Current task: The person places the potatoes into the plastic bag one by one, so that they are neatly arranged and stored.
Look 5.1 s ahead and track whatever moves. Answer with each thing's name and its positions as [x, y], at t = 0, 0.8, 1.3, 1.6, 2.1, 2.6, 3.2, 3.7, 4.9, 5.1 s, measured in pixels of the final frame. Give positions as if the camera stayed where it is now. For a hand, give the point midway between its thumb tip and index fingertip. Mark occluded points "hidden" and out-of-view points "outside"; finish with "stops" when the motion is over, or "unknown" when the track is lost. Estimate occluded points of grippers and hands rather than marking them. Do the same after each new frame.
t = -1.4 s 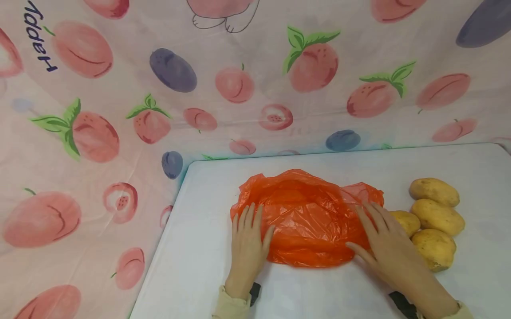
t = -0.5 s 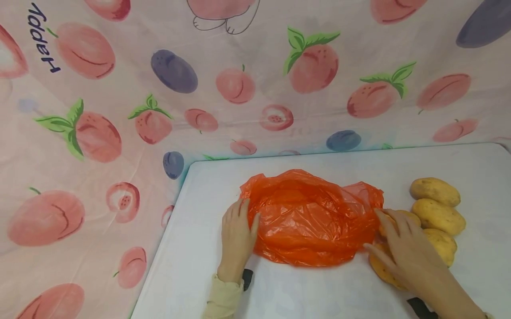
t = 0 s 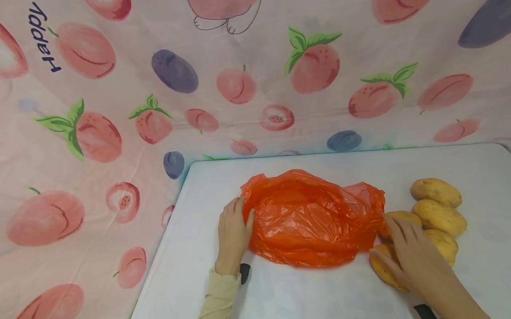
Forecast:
yellow potato: [390, 267] [390, 267] [390, 267] [390, 267] [389, 265] [390, 263] [383, 256] [367, 246] [331, 227] [326, 225]
right hand: [376, 232] [379, 246] [375, 251] [375, 250] [375, 248] [380, 248] [372, 245] [355, 237] [320, 219] [316, 219]

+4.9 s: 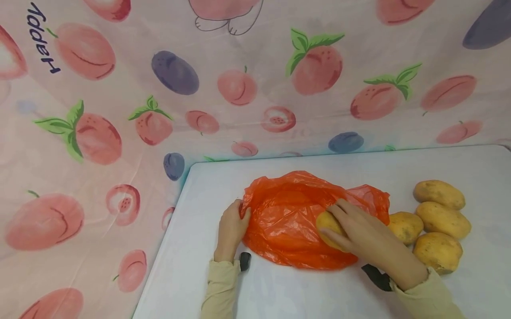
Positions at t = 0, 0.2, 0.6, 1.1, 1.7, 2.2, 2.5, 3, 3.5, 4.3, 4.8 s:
yellow potato: [334, 230] [329, 228] [323, 221] [312, 214] [302, 207] [297, 202] [295, 200] [293, 195] [293, 191] stops
right hand: [322, 222] [318, 221] [313, 217] [304, 214] [295, 208] [291, 204] [288, 201] [285, 195] stops

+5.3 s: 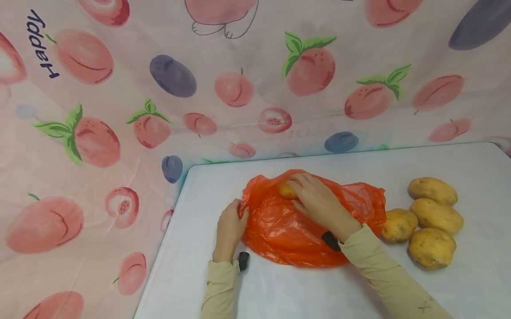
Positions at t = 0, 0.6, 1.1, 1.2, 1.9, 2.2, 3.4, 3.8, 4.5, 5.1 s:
right hand: [288, 194] [303, 195] [316, 199] [319, 200] [339, 203] [347, 205] [379, 212] [386, 216] [387, 226] [387, 228]

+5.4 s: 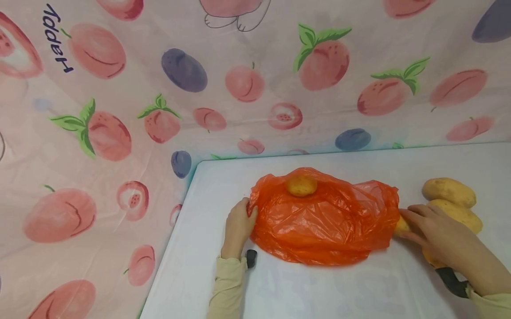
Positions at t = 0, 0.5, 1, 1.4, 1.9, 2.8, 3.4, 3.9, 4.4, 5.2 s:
yellow potato: [412, 225] [413, 222] [414, 216] [416, 207] [418, 194] [401, 189] [380, 192] [362, 193] [341, 194] [315, 196]
right hand: [398, 226] [400, 222] [404, 217] [407, 209] [416, 198] [400, 192] [380, 196] [360, 195] [338, 194] [312, 197]

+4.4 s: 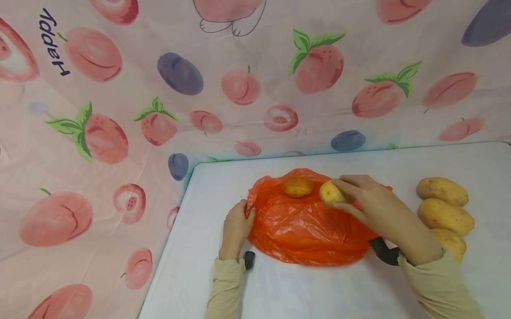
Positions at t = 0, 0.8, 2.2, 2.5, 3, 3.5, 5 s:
yellow potato: [337, 194] [311, 196] [283, 201] [280, 202] [276, 205] [274, 205] [275, 209]
right hand: [334, 195] [309, 198] [278, 203] [275, 203] [271, 206] [267, 204] [273, 211]

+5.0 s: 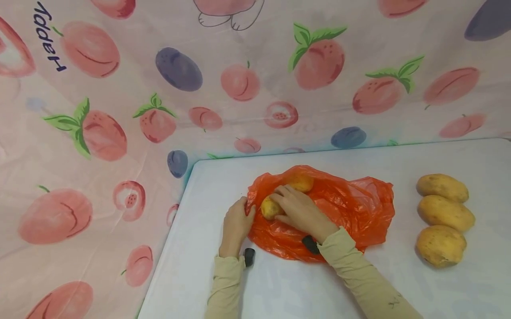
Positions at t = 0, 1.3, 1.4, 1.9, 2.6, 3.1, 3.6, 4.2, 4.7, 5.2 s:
right hand: [273, 208] [299, 210] [302, 210] [317, 210] [341, 211] [354, 212] [366, 217] [383, 221] [405, 230] [416, 238]

